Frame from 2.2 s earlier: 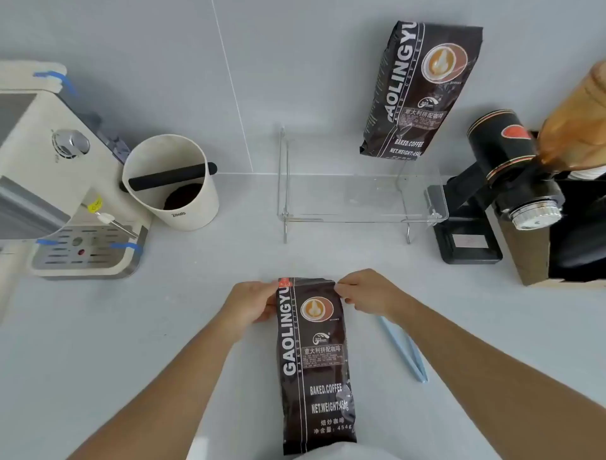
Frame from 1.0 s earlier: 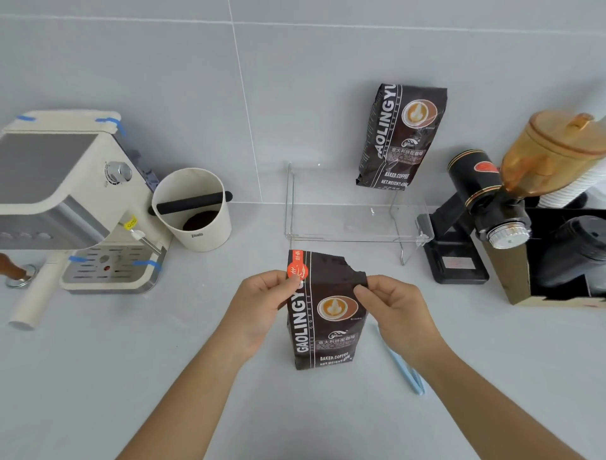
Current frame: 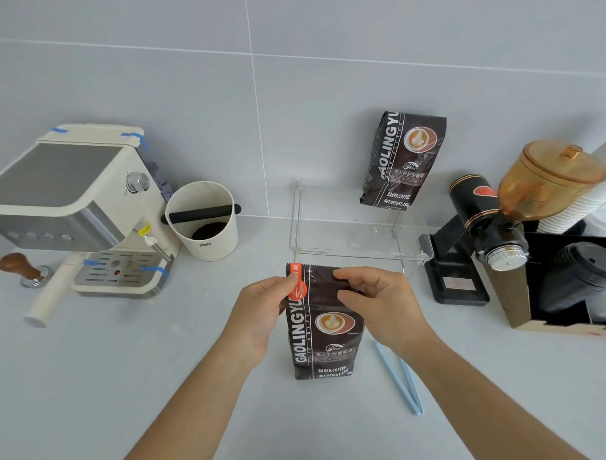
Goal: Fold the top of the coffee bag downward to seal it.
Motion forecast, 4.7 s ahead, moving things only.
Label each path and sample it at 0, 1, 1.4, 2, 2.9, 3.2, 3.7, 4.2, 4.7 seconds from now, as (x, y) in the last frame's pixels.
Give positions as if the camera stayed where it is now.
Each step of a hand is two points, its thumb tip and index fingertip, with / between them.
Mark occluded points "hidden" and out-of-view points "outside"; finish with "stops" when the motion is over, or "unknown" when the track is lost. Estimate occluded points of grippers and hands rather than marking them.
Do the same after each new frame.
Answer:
dark brown coffee bag: (325, 328) (324, 339) (323, 340) (321, 342) (321, 345) (323, 340) (325, 341) (331, 337) (332, 338)
left hand: (297, 275)/(308, 289) (304, 297)/(308, 294) (301, 300)/(303, 289) (308, 310)/(308, 295) (301, 315)/(300, 320) (297, 298)/(308, 309) (305, 297)/(312, 302) (297, 301)/(308, 292) (299, 297)/(307, 291)
right hand: (338, 295)/(332, 277) (338, 297)/(331, 297) (337, 299)/(333, 299) (334, 316)/(321, 290) (336, 311)/(328, 311) (341, 300)/(339, 302) (347, 302)/(345, 304) (358, 298)/(359, 301) (396, 306)/(392, 303)

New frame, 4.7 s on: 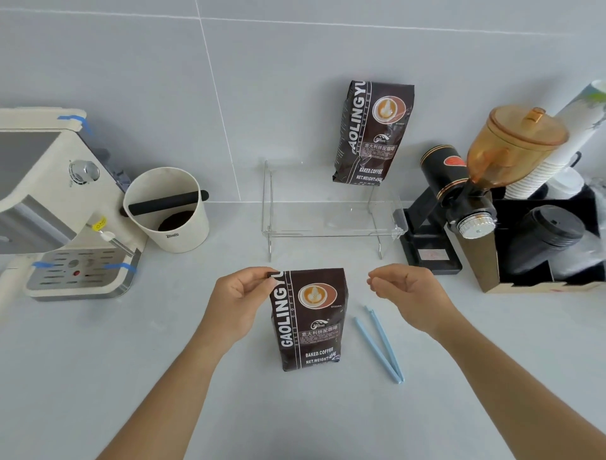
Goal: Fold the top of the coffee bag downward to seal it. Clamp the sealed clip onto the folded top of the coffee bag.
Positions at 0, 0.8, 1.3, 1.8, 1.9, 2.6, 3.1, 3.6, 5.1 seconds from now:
light blue sealing clip: (382, 346) (380, 339) (384, 332) (393, 297) (395, 290) (369, 275) (332, 272) (312, 273) (305, 279)
left hand: (273, 282)/(281, 274) (265, 289)/(273, 281) (264, 290)/(273, 281) (275, 276)/(283, 268) (275, 276)/(283, 268) (274, 273)/(283, 264) (272, 273)/(276, 262) (275, 278)/(278, 252) (276, 294)/(273, 264)
right hand: (372, 282)/(368, 279) (385, 359)/(393, 357) (392, 351)/(398, 354) (402, 312)/(400, 309) (402, 305)/(399, 298) (382, 287)/(386, 286) (349, 279)/(352, 276) (322, 283)/(329, 266) (342, 287)/(329, 281)

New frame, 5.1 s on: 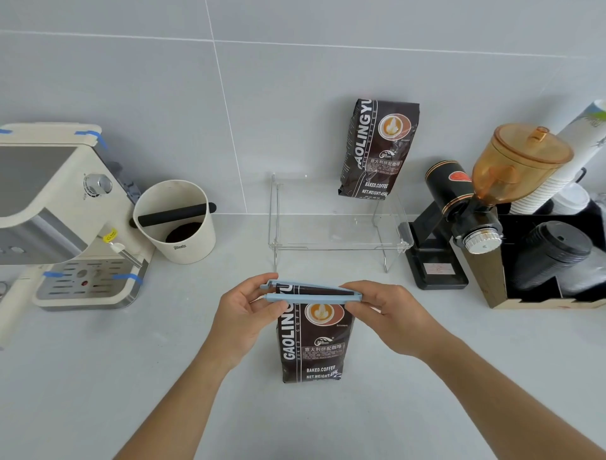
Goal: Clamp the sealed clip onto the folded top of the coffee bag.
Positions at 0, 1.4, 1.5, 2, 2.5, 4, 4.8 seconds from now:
light blue sealing clip: (312, 293) (311, 302) (311, 302) (312, 305) (310, 307) (317, 301) (313, 299)
left hand: (282, 308)/(280, 278) (279, 302)/(282, 295) (279, 301)/(281, 295) (278, 307)/(283, 295) (274, 306)/(277, 299) (295, 300)/(300, 296) (293, 346)/(292, 310)
right hand: (349, 302)/(335, 295) (323, 310)/(321, 306) (323, 311)/(321, 308) (325, 314)/(325, 302) (323, 317)/(319, 312) (344, 308)/(338, 304) (343, 328)/(333, 295)

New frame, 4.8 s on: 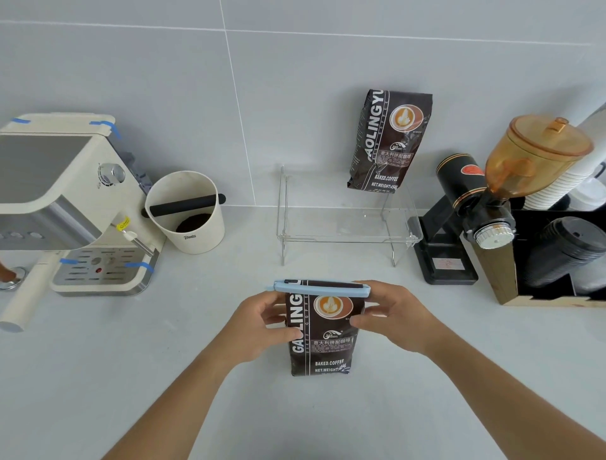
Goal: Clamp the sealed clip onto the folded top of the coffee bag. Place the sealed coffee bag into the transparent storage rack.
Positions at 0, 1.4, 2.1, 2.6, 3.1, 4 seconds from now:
dark brown coffee bag: (324, 329) (332, 196) (321, 137) stops
light blue sealing clip: (320, 289) (330, 133) (318, 88) (316, 98) (313, 97) (312, 93)
left hand: (300, 335)/(300, 300) (303, 207)/(290, 175) (298, 146)/(294, 117) (298, 148)/(296, 124) (300, 150)/(296, 122) (302, 151)/(296, 138)
right hand: (350, 319)/(341, 286) (356, 200)/(365, 176) (343, 138)/(342, 109) (336, 139)/(334, 117) (332, 148)/(333, 124) (334, 152)/(332, 133)

